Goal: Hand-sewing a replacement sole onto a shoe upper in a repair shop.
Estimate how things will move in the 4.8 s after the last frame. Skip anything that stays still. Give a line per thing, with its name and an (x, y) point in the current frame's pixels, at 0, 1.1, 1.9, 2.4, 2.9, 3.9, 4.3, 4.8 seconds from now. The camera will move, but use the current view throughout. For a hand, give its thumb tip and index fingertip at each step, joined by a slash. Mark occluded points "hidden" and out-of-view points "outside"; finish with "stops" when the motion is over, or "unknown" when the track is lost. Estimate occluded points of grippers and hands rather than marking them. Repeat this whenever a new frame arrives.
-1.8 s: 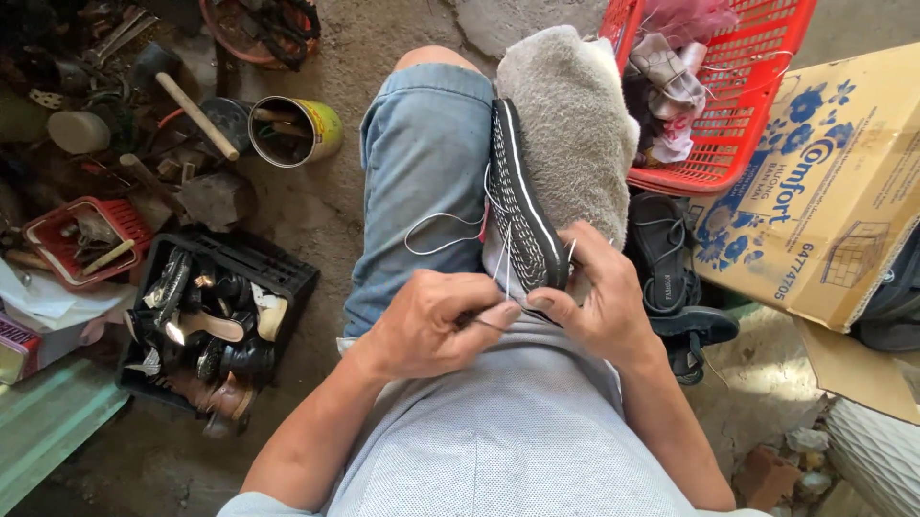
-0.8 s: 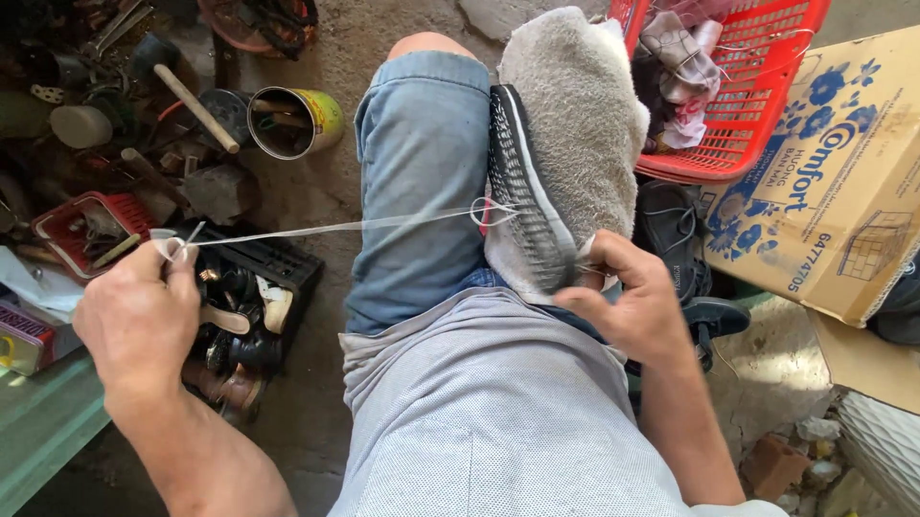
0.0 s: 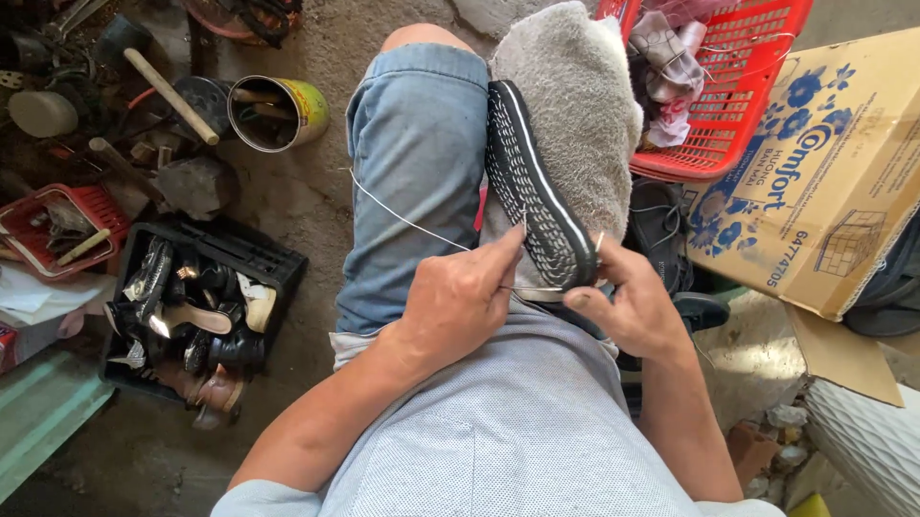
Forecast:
black shoe sole with white stitching: (533, 190) (555, 166) (538, 181) (502, 184) (509, 185) (508, 190) (508, 190) (527, 186)
white sewing thread: (410, 223) (441, 181) (441, 181) (605, 179) (604, 210) (442, 207) (414, 209) (420, 207)
thin metal sewing awl: (529, 289) (558, 205) (515, 209) (489, 212) (471, 226) (436, 251) (477, 239) (509, 247)
left hand: (510, 258)/(525, 236) (518, 246)/(547, 218) (496, 244)/(534, 215) (451, 227)/(482, 204) (494, 219)/(489, 220) (441, 259)/(407, 265) (475, 233)/(480, 208) (510, 235)/(489, 240)
right hand: (566, 293)/(559, 246) (599, 215)/(596, 260) (548, 248)/(577, 254) (660, 183)/(693, 160) (602, 267)/(591, 270) (577, 276)/(559, 267) (494, 298)/(541, 202) (550, 272)/(553, 235)

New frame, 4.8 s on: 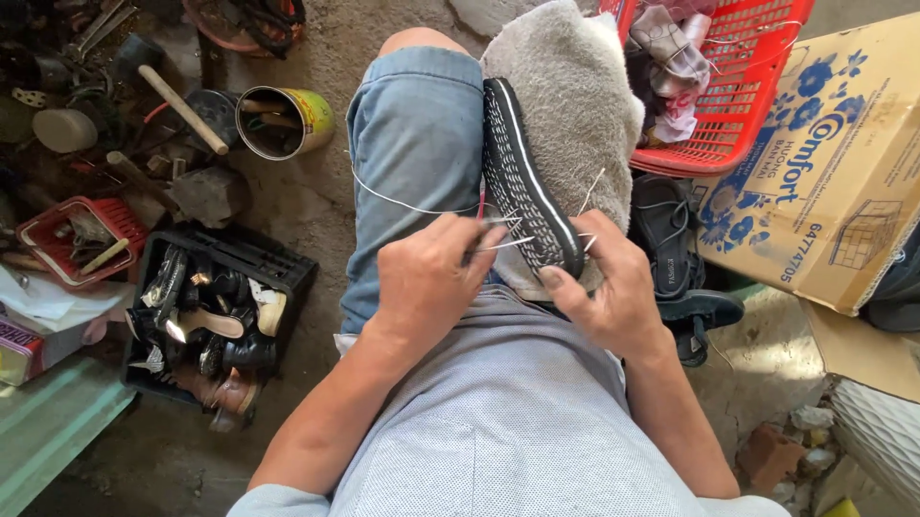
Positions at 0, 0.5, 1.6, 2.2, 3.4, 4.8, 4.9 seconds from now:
black shoe sole with white stitching: (522, 182) (538, 177) (533, 177) (538, 175) (538, 168) (508, 196) (504, 195)
white sewing thread: (410, 205) (446, 182) (416, 174) (412, 171) (412, 176) (426, 176) (416, 174)
thin metal sewing awl: (503, 244) hidden (507, 278) (519, 269) (547, 219) hidden hidden
left hand: (504, 232)/(484, 237) (421, 282)/(410, 284) (512, 257)/(533, 229) (526, 250)/(545, 228) (505, 257)/(540, 220) (477, 232)/(485, 232) (481, 235)/(486, 229)
right hand: (545, 268)/(549, 231) (582, 252)/(574, 236) (742, 189)/(709, 217) (582, 278)/(584, 247) (581, 245)/(604, 255) (562, 225)/(547, 211) (546, 223)/(526, 210)

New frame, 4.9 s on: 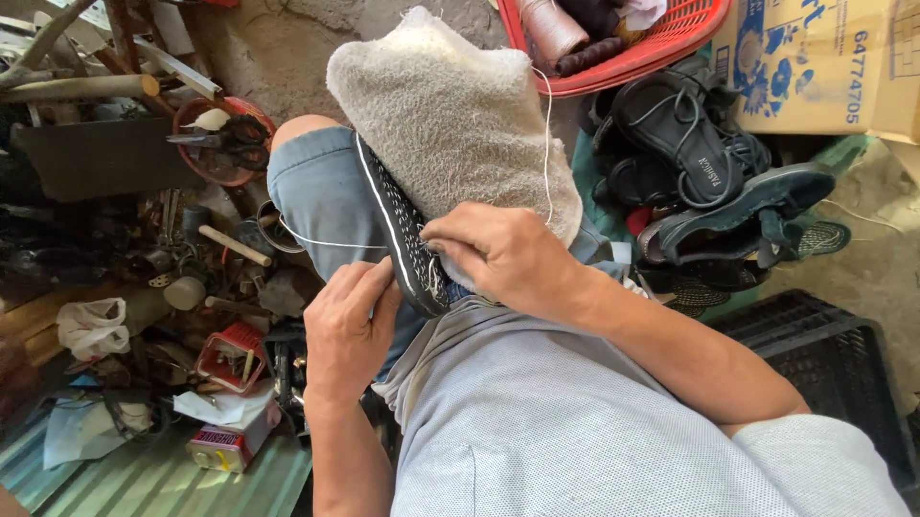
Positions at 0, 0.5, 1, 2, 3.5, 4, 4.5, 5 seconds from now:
black shoe sole with white stitching: (402, 227) (390, 232) (386, 229) (415, 205) (420, 193) (436, 168) (430, 167) (402, 189)
white sewing thread: (333, 243) (331, 242) (342, 243) (338, 248) (357, 249) (343, 248) stops
thin metal sewing awl: hidden (337, 299) (363, 306) hidden (473, 288) (426, 231) (463, 213) hidden
left hand: (393, 275)/(400, 265) (347, 315)/(312, 336) (372, 298)/(382, 292) (384, 340)/(380, 344) (441, 270)/(456, 249) (407, 272)/(407, 237) (443, 264)/(454, 229) (425, 276)/(430, 234)
right hand: (439, 240)/(416, 237) (450, 246)/(430, 237) (464, 308)/(465, 288) (487, 264)/(521, 261) (504, 252)/(521, 255) (528, 196)/(543, 213) (514, 195)/(531, 209) (456, 256)/(498, 256)

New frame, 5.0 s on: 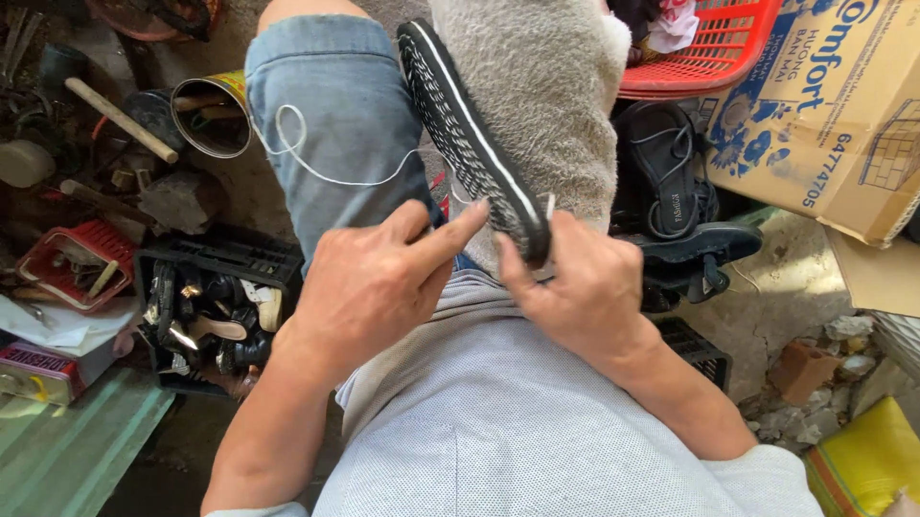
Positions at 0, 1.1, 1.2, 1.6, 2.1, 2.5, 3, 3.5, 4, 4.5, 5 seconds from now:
black shoe sole with white stitching: (469, 144) (432, 142) (434, 142) (434, 145) (430, 143) (428, 151) (445, 150) (460, 137) (464, 137) (464, 139) (459, 143)
white sewing thread: (342, 181) (343, 174) (344, 172) (340, 175) (343, 173) (351, 182) (349, 180) (333, 180) (344, 180) (366, 183) (353, 190)
thin metal sewing awl: hidden hidden hidden hidden (346, 239) (367, 254) (439, 282) (458, 263) (476, 244) hidden hidden
left hand: (454, 250)/(481, 207) (410, 203)/(413, 203) (414, 203)/(416, 201) (430, 221)/(422, 209) (388, 264)/(317, 265) (389, 246)/(377, 235) (448, 281)/(437, 279) (431, 202)/(438, 205) (435, 222)/(465, 203) (407, 308)/(406, 307) (378, 233)/(344, 182)
right hand: (499, 238)/(542, 250) (529, 257)/(518, 261) (513, 212)/(505, 228) (477, 217)/(462, 179) (491, 227)/(468, 228) (595, 284)/(568, 286) (468, 254)/(488, 185) (502, 230)/(528, 229) (509, 227)/(525, 226) (511, 224)/(529, 228) (504, 229)/(538, 238)

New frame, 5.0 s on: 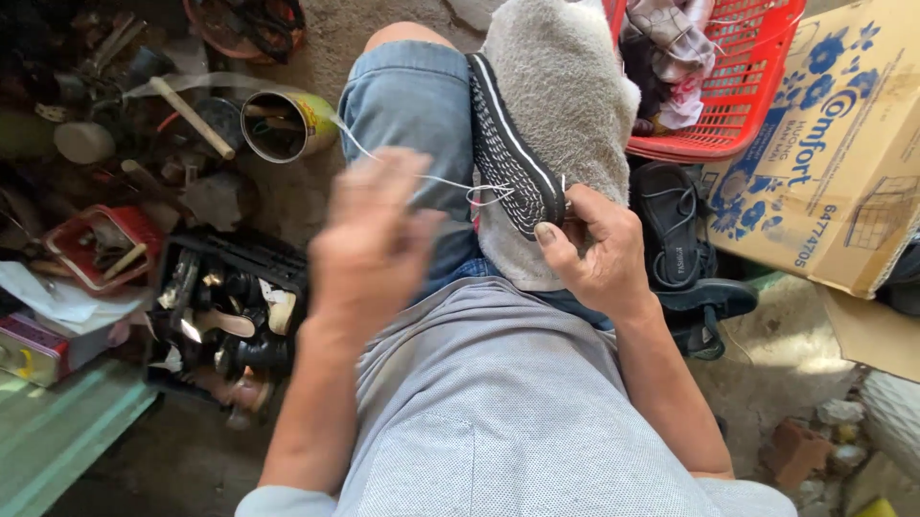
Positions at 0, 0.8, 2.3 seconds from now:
black shoe sole with white stitching: (512, 151) (508, 154) (536, 143)
white sewing thread: (417, 177) (395, 172) (414, 181)
thin metal sewing awl: hidden (490, 250) (563, 198)
left hand: (435, 212)/(422, 159) (497, 234)/(511, 211) (523, 235)/(551, 209)
right hand: (543, 224)/(570, 239) (588, 225)/(585, 190) (598, 206)/(595, 226)

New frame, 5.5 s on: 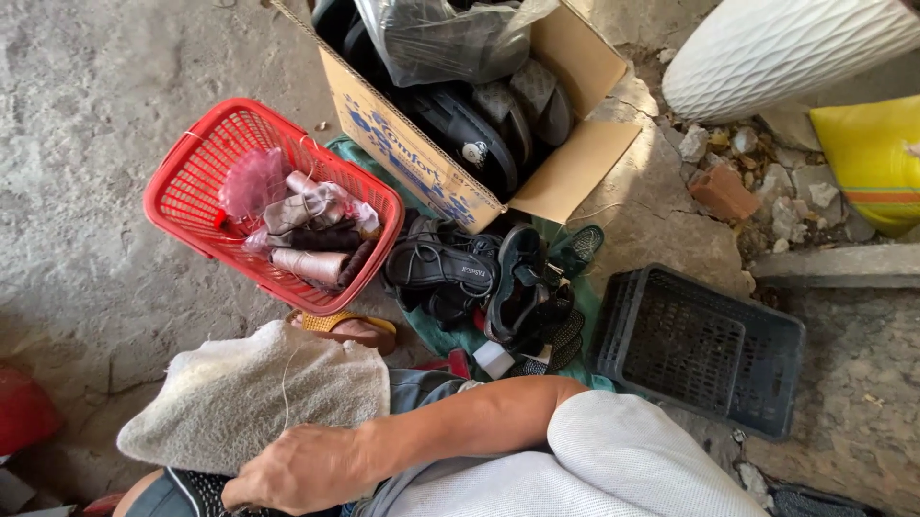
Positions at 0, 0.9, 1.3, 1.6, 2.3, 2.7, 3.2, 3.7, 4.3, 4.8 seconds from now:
black shoe sole with white stitching: (201, 493) outside (209, 516) (212, 489) (224, 475) (218, 482) (218, 483) (217, 485) (211, 496) (195, 514)
white sewing thread: (285, 391) (284, 410) (269, 465) (258, 511) outside outside outside outside outside outside
right hand: (250, 501)/(227, 507) outside outside (277, 478)/(272, 464) (275, 455)/(286, 446) (267, 462)/(283, 451) (270, 460)/(284, 449) (268, 468)/(283, 451) (281, 387)/(289, 392) (298, 486)/(263, 433)

